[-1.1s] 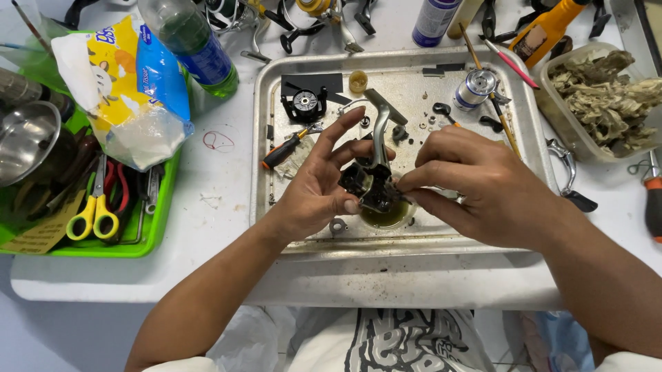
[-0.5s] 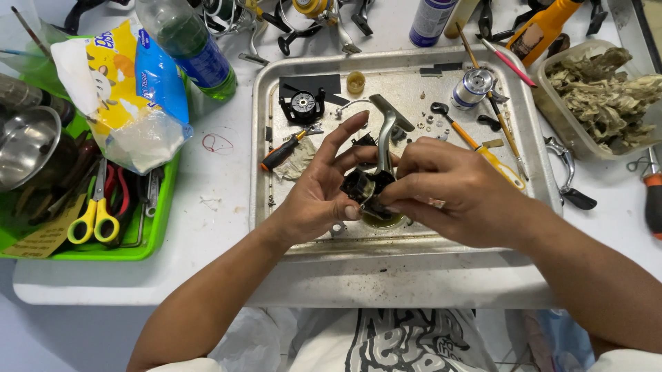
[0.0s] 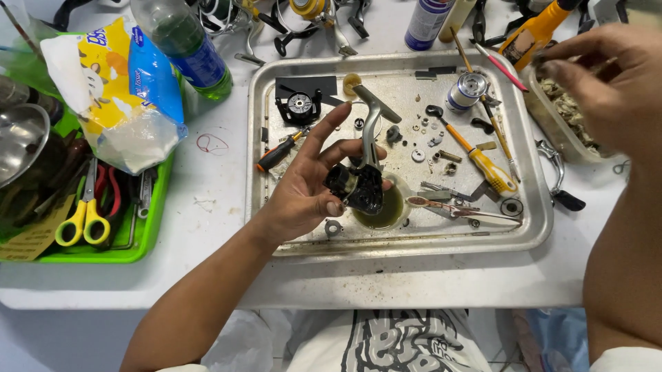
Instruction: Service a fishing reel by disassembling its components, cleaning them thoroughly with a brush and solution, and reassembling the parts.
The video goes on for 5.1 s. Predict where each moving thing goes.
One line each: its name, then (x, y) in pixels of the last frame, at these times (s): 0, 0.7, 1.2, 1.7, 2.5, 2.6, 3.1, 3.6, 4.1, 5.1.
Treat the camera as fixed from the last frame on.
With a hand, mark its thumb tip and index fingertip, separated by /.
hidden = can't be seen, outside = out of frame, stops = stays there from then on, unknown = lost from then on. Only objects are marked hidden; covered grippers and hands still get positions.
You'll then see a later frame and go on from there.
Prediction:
black fishing reel body with silver foot: (361, 180) (363, 181) (358, 181) (358, 179) (354, 176) (352, 174) (350, 173) (353, 177) (353, 181) (376, 202)
left hand: (340, 204)/(347, 110) (342, 208)/(346, 109) (334, 206)/(342, 108) (337, 204)/(342, 108) (334, 203)/(337, 103) (332, 200)/(335, 101) (321, 199)/(336, 99) (322, 204)/(340, 103) (329, 211)/(339, 104) (390, 246)/(363, 152)
right hand: (542, 66)/(547, 59) (601, 76)/(613, 58) (639, 49)/(646, 41) (610, 89)/(605, 83) (569, 112)/(577, 92) (577, 103)/(593, 82) (588, 116)/(606, 96) (611, 100)/(616, 93) (603, 113)/(628, 74) (619, 100)/(627, 101)

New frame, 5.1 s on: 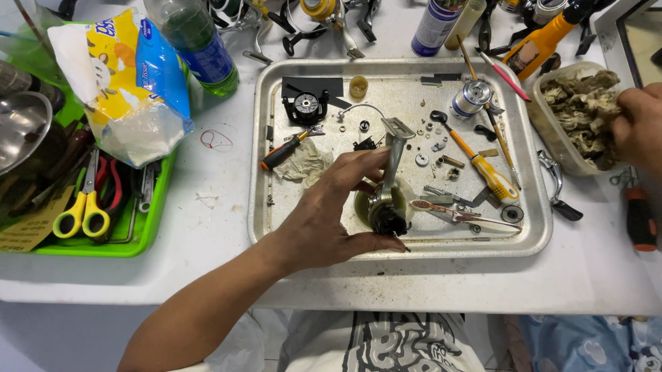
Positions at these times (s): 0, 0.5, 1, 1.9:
black fishing reel body with silver foot: (387, 205) (356, 173) (361, 186) (342, 168)
left hand: (398, 249)/(378, 155) (359, 216)/(339, 105) (345, 224)/(355, 124) (321, 199)/(328, 102)
right hand: (617, 115)/(624, 116) (617, 113)/(623, 102) (603, 105)/(601, 116) unknown

